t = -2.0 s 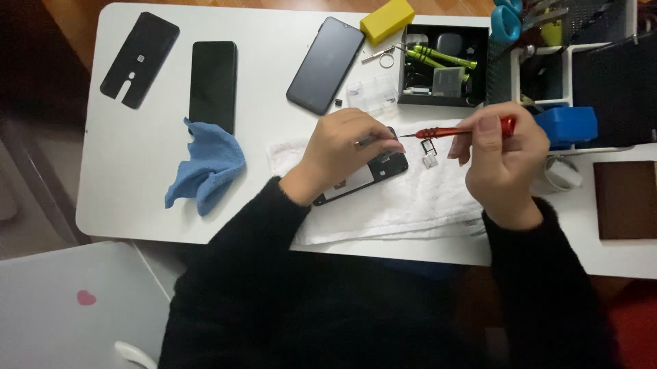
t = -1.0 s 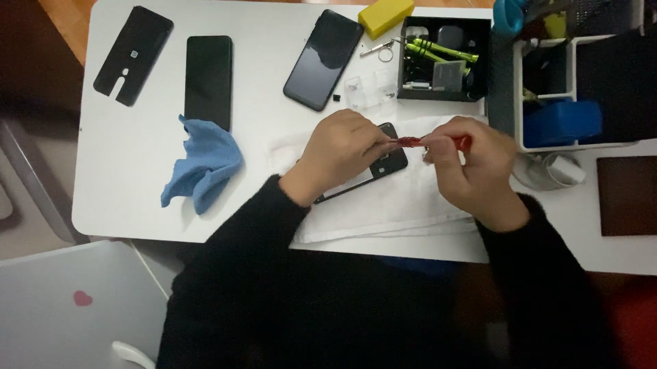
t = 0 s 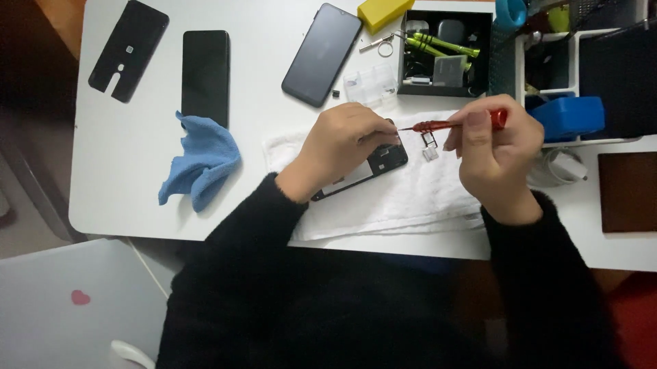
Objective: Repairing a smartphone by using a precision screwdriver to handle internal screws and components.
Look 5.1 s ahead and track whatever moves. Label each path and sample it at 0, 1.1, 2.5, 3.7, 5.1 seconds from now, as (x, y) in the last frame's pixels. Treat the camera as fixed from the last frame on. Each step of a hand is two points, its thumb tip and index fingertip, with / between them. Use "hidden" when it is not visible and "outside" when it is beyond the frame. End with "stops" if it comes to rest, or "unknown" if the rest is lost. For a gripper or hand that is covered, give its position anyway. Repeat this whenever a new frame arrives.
red precision screwdriver: (452, 124) (441, 132) (436, 127) (426, 131) (413, 131)
left hand: (398, 138)/(394, 135) (395, 142)/(384, 133) (385, 183)/(387, 126) (386, 183)/(386, 125) (408, 141)/(416, 138)
right hand: (473, 108)/(456, 116) (465, 121)/(442, 130) (451, 105)/(438, 122) (431, 106)/(424, 123) (411, 133)/(404, 121)

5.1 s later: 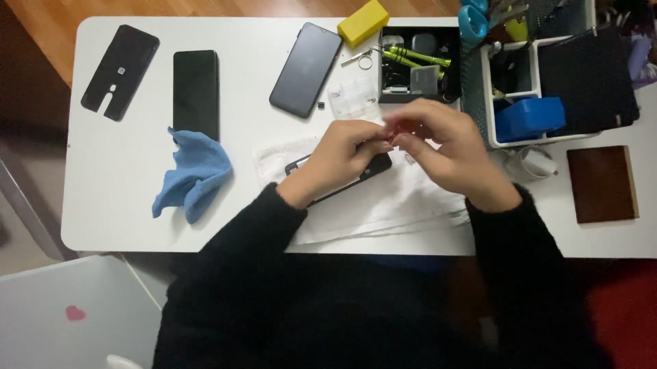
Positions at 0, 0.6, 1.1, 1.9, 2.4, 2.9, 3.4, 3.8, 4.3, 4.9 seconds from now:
red precision screwdriver: (394, 134) (396, 133) (395, 135) (399, 128) (398, 132) (399, 129) (425, 117) (411, 104) (393, 99) (390, 101)
left hand: (391, 144)/(398, 141) (387, 145)/(394, 144) (388, 147)/(397, 146) (392, 150)/(395, 144) (387, 147)/(389, 157) (388, 144)/(396, 145) (363, 158)/(364, 122) (361, 132)/(362, 106) (354, 128)/(362, 103) (357, 127)/(361, 102)
right hand: (392, 135)/(385, 125) (384, 140)/(385, 134) (385, 145)/(385, 137) (377, 136)/(392, 132) (383, 137)/(386, 130) (387, 137)/(381, 126) (430, 96)/(433, 102) (408, 100)/(413, 102) (395, 102)/(401, 102) (387, 103)/(392, 105)

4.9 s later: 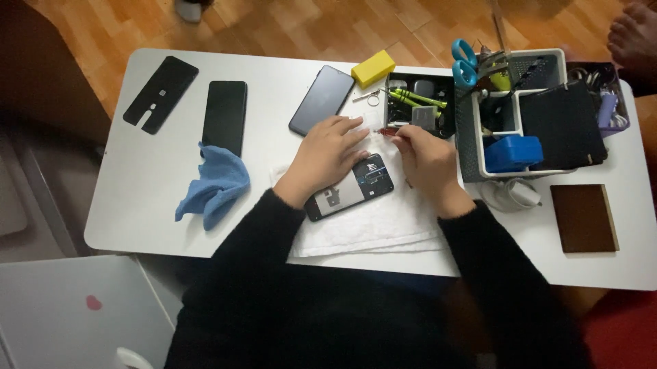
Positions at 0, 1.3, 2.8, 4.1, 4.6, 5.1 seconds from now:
red precision screwdriver: (394, 132) (409, 137) (412, 141) (427, 137) stops
left hand: (364, 153)/(369, 132) (364, 154)/(362, 146) (360, 157)/(374, 141) (377, 152)/(379, 146) (381, 157)/(382, 148) (383, 158)/(382, 149)
right hand: (391, 134)/(396, 135) (415, 127)/(417, 132) (421, 127)/(420, 132) (452, 118)/(441, 128) stops

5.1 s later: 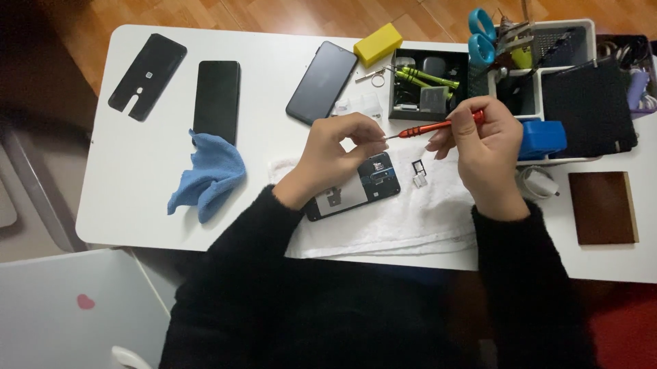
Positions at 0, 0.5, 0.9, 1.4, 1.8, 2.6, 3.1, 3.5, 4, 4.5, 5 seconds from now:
red precision screwdriver: (435, 126) (434, 126) (434, 127) (422, 140) (423, 138) (425, 134) (419, 137) (417, 137) (413, 141) (405, 151) (405, 146)
left hand: (387, 147)/(386, 138) (385, 146)/(386, 138) (383, 146)/(385, 138) (376, 148)/(387, 144) (380, 159)/(388, 154) (369, 154)/(376, 144) (362, 157)/(365, 154) (362, 156)/(366, 154) (363, 158)/(366, 155) (410, 162)/(407, 144) (409, 158)/(414, 142)
right hand: (461, 105)/(448, 116) (460, 107)/(448, 115) (459, 108)/(447, 116) (428, 128)/(432, 130) (415, 136)/(410, 140) (422, 124)/(415, 135) (412, 124)/(411, 139) (410, 125)/(411, 138) (405, 134)/(406, 145) (386, 153)/(411, 168) (400, 147)/(392, 127)

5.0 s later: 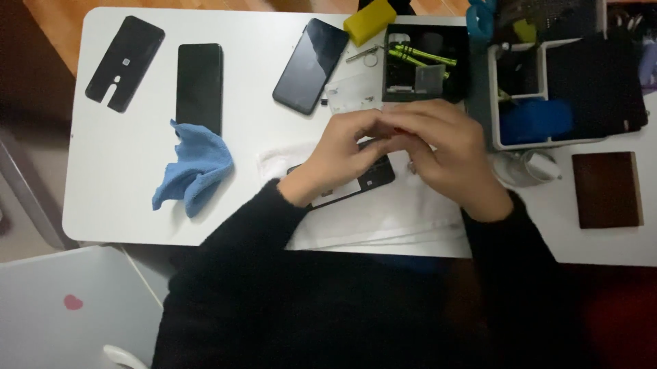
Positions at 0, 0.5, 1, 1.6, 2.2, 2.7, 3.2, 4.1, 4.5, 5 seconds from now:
red precision screwdriver: (398, 132) (407, 131) (406, 133) (410, 134) (410, 145) (399, 111) (397, 106) (414, 103) (421, 106) (424, 106)
opened smartphone with exposed internals: (343, 178) (343, 178) (343, 178) (343, 178) (343, 178) (340, 174) (340, 167) (338, 160) stops
left hand: (403, 144)/(408, 126) (393, 144)/(409, 136) (395, 146)/(408, 146) (393, 148)/(401, 148) (387, 157)/(394, 149) (349, 198)/(348, 138) (347, 193)/(350, 133) (360, 176)/(358, 116) (371, 128)/(371, 112) (369, 124)/(370, 121)
right hand: (393, 132)/(383, 112) (392, 137)/(390, 127) (388, 145)/(383, 137) (392, 143)/(388, 135) (382, 134)/(389, 141) (393, 104)/(391, 102) (389, 97)/(384, 101) (426, 81)/(412, 96) (448, 79)/(423, 96) (453, 80)/(426, 96)

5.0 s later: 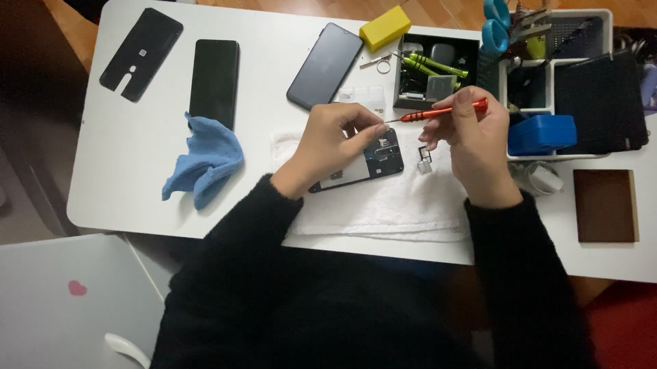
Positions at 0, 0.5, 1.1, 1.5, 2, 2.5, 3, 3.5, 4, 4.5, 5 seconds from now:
red precision screwdriver: (436, 113) (433, 115) (433, 116) (431, 119) (416, 128) (409, 127) (406, 127) (404, 127) (397, 107) hidden hidden
left hand: (383, 127)/(384, 124) (382, 129)/(384, 126) (383, 128)/(384, 126) (380, 131)/(380, 130) (372, 137)/(375, 134) (364, 141)/(364, 131) (364, 140)/(364, 132) (365, 141)/(364, 132) (380, 125)/(388, 118) (384, 125)/(383, 122) (378, 122)/(384, 120)
right hand: (468, 89)/(439, 104) (458, 92)/(434, 106) (457, 94)/(433, 109) (447, 100)/(429, 112) (421, 116)/(415, 125) (415, 113)/(414, 123) (410, 112)/(410, 121) (406, 114)/(408, 123) (379, 109)/(396, 109) (376, 108)/(390, 108) (391, 107)/(396, 108)

